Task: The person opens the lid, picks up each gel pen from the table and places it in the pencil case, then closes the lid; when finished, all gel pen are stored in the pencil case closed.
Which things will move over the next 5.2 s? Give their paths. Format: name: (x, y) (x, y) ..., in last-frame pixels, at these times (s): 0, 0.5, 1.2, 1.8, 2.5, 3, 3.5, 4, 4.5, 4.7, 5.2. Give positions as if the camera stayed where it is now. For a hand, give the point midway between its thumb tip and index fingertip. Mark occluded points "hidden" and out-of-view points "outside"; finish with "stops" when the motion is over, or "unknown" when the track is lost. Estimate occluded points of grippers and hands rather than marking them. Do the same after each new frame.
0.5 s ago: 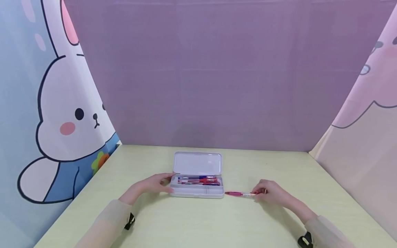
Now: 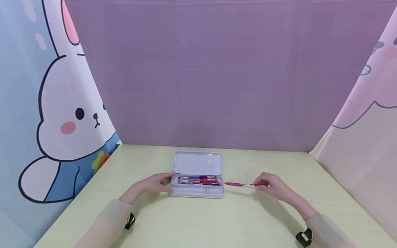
pink gel pen: (242, 185) (233, 179) (217, 176) (206, 177) (197, 181) stops
right hand: (254, 188) (244, 182) (229, 177) (217, 177) (206, 180) (206, 180) (208, 181) (209, 176) (210, 161) (211, 158) (217, 158)

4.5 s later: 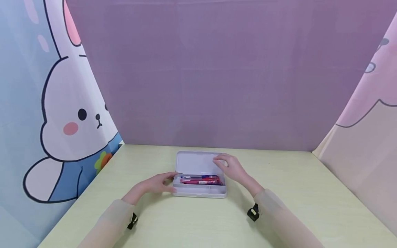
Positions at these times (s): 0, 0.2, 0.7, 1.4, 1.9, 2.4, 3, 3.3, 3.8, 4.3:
translucent white pencil case: (200, 181) (200, 181) (200, 182) (200, 183) (199, 184) (201, 184) (210, 183) stops
left hand: (176, 182) (175, 181) (174, 178) (176, 178) (177, 184) (179, 181) (189, 179) (191, 179) unknown
right hand: (212, 161) (213, 158) (219, 158) (223, 174) (220, 184) (221, 182) (231, 182) stops

